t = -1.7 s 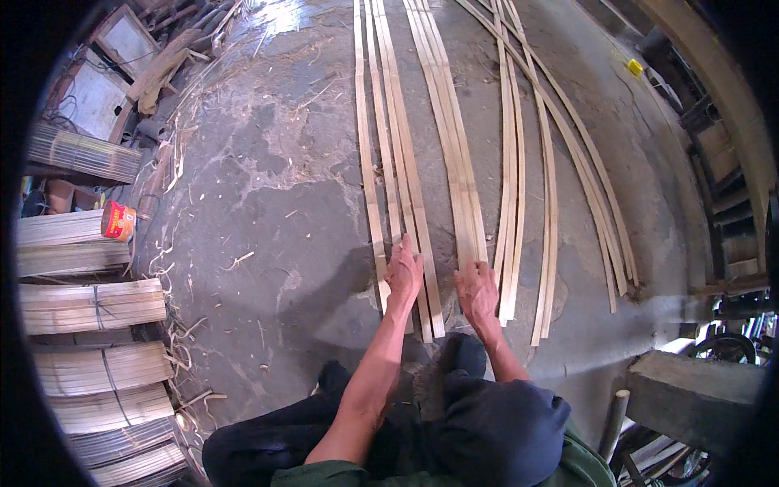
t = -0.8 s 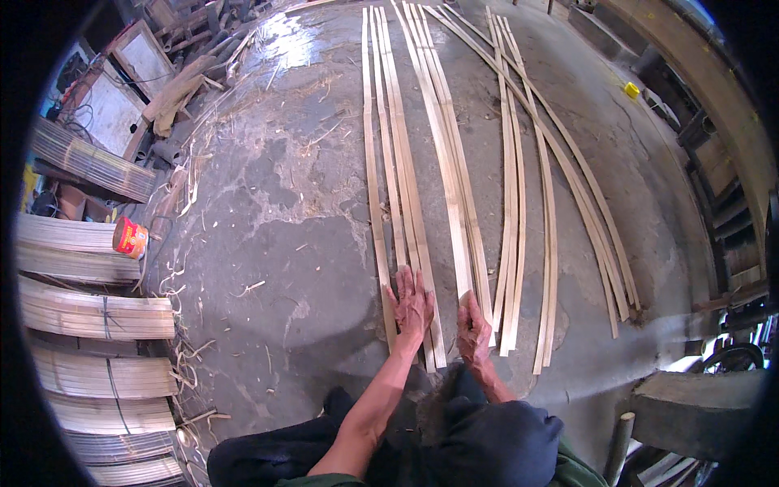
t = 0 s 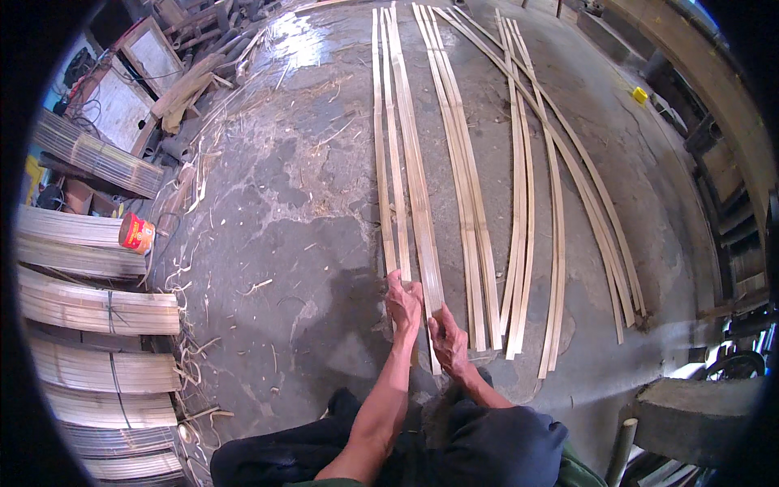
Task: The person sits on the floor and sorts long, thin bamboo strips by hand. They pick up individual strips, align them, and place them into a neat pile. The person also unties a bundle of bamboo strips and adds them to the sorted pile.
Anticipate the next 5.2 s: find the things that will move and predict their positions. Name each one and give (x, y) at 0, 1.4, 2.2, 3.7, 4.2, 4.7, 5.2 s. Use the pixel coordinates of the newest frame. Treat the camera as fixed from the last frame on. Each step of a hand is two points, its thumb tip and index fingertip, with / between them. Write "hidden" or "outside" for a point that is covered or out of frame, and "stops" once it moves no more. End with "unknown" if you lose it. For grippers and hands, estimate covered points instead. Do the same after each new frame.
long thin bamboo strip: (382, 185) (362, 186) (362, 186) (361, 201) (359, 184) (350, 183) (352, 187)
long thin bamboo strip: (416, 185) (391, 186) (378, 185) (369, 202) (363, 184) stops
left hand: (412, 284)/(399, 273) (367, 272)/(356, 264) (387, 253)/(385, 260) (372, 279)/(362, 267) (377, 262)/(371, 259) (361, 258)/(349, 249) (363, 262)/(350, 254)
right hand: (432, 322)/(443, 303) (397, 343)/(407, 316) (393, 335)/(398, 304) (382, 335)/(394, 299) (379, 340)/(391, 304) (394, 342)/(396, 323) (457, 318)/(457, 305)

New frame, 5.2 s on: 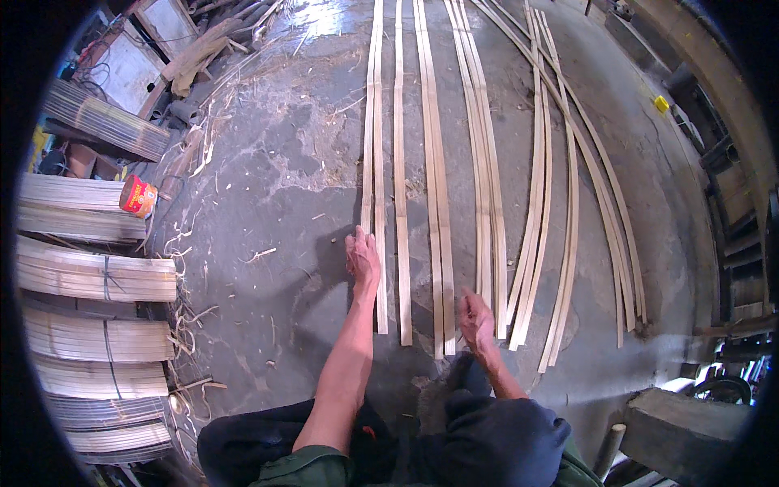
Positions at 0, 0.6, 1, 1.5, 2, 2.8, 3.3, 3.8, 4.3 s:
long thin bamboo strip: hidden (491, 168) (481, 172) (443, 169) (423, 165) (417, 161) (384, 161) (401, 161) (410, 165)
left hand: (371, 236)/(358, 227) (372, 239)/(360, 227) (435, 262)/(424, 239) (440, 276)/(438, 250) (431, 232)/(433, 228) (417, 235)/(412, 225) (387, 236)/(388, 230) (406, 229)/(407, 223) (408, 249)/(407, 243)
right hand: (463, 303)/(464, 289) (476, 303)/(489, 284) (476, 298)/(492, 279) (448, 304)/(457, 288) (427, 301)/(435, 281) (411, 307)/(422, 280) (399, 309)/(399, 289) (403, 315)/(416, 286) (406, 315)/(418, 289)

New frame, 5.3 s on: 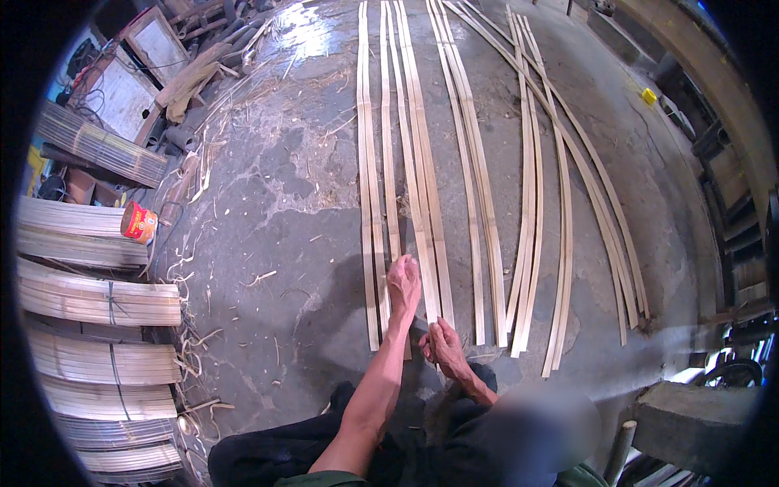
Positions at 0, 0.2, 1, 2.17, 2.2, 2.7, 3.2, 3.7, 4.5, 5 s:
long thin bamboo strip: (411, 181) (414, 182) (427, 196) (423, 187) stops
long thin bamboo strip: (469, 178) (469, 178) (469, 178) (475, 182) (475, 181) (464, 183) (449, 186) (458, 183) (424, 183) (411, 182)
left hand: (414, 264)/(405, 254) (425, 264)/(423, 251) (427, 273)/(412, 256) (423, 271)/(411, 251) (427, 272)/(416, 253) (450, 291)/(441, 267) unknown
right hand: (434, 324)/(427, 328) (429, 328)/(424, 336) (425, 337)/(434, 310) (474, 308)/(485, 290) (477, 308)/(488, 291) (467, 316)/(477, 299) (457, 324)/(466, 306) (459, 327)/(469, 308) (426, 319)/(432, 299) (420, 319)/(415, 321)

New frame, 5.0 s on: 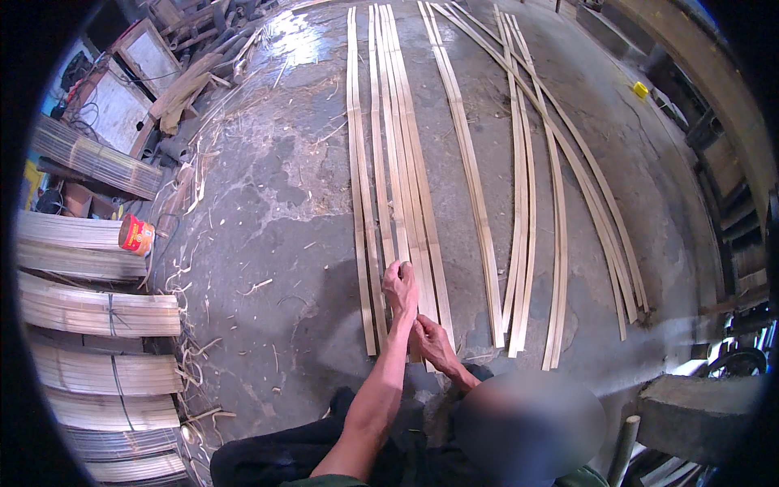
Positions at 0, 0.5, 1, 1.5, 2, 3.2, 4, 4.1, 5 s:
long thin bamboo strip: (396, 186) (394, 188) (395, 200) (401, 201) (396, 191) stops
long thin bamboo strip: hidden hidden hidden hidden hidden (459, 184) (431, 192) stops
left hand: (406, 264)/(399, 262) (407, 278)/(397, 268) (409, 283)/(397, 267) (416, 283)/(399, 263) (422, 288)/(412, 266) (438, 295)/(432, 271) (437, 295)/(430, 272) (437, 295)/(430, 272) (432, 291)/(428, 273)
right hand: (414, 322)/(409, 324) (407, 337)/(414, 306) (409, 339)/(418, 307) (427, 326)/(428, 308) (423, 335)/(427, 311) (474, 312)/(483, 294) (449, 317)/(455, 300) (454, 315)/(462, 298) (441, 320)/(450, 302)

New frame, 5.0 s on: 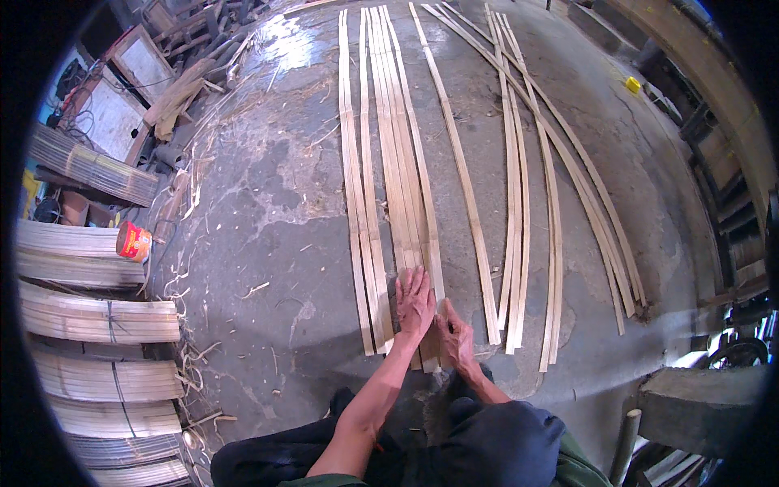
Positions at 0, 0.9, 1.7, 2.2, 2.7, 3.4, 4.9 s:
long thin bamboo strip: (426, 186) (404, 183) (388, 187) (382, 186) (380, 187) (383, 187) (385, 181)
left hand: (430, 290)/(426, 272) (387, 282)/(370, 271) (382, 275)/(376, 269) (393, 267)/(393, 262) (382, 270)/(379, 265) (391, 273)/(392, 262) (369, 278)/(359, 270)
right hand: (440, 318)/(448, 301) (417, 310)/(425, 290) (400, 314)/(408, 294) (400, 313)/(406, 288) (394, 320)/(403, 299) (395, 316)/(402, 293) (380, 318)/(384, 290)

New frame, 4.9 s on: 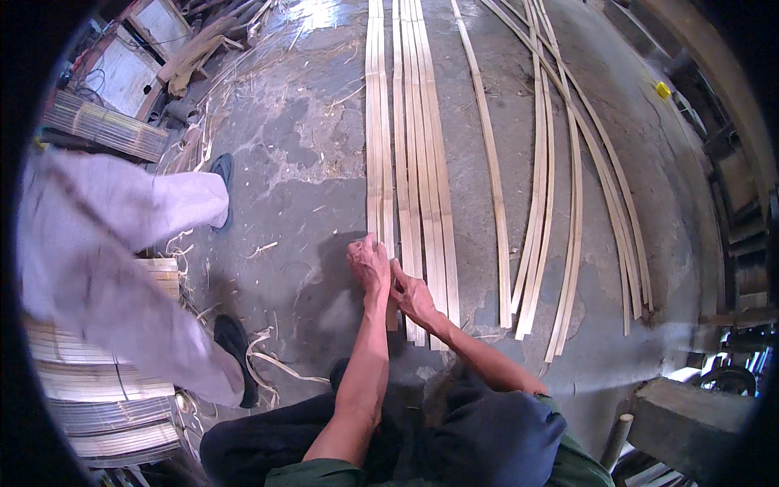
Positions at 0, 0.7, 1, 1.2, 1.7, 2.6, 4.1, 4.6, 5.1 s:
long thin bamboo strip: (387, 158) (393, 135) (393, 135) (393, 135) (393, 135) (393, 135) (393, 135) (393, 135) hidden
long thin bamboo strip: hidden hidden (490, 160) (490, 146) (499, 155) (457, 160) (425, 150) (388, 147) (384, 151)
left hand: (380, 245)/(370, 237) (387, 243)/(376, 232) (425, 245)/(419, 232) (440, 250)/(436, 236) (448, 258)/(438, 236) (452, 261)/(443, 237) (406, 247)/(397, 237) (390, 230)/(386, 229) (395, 234)/(379, 224)
right hand: (388, 288)/(395, 259) (412, 293)/(415, 276) (491, 294)/(505, 278) (493, 295)/(503, 282) (504, 293)/(516, 280) (467, 304)/(475, 288) (429, 290)/(438, 272) (409, 294)/(421, 269) (400, 306)/(412, 278)

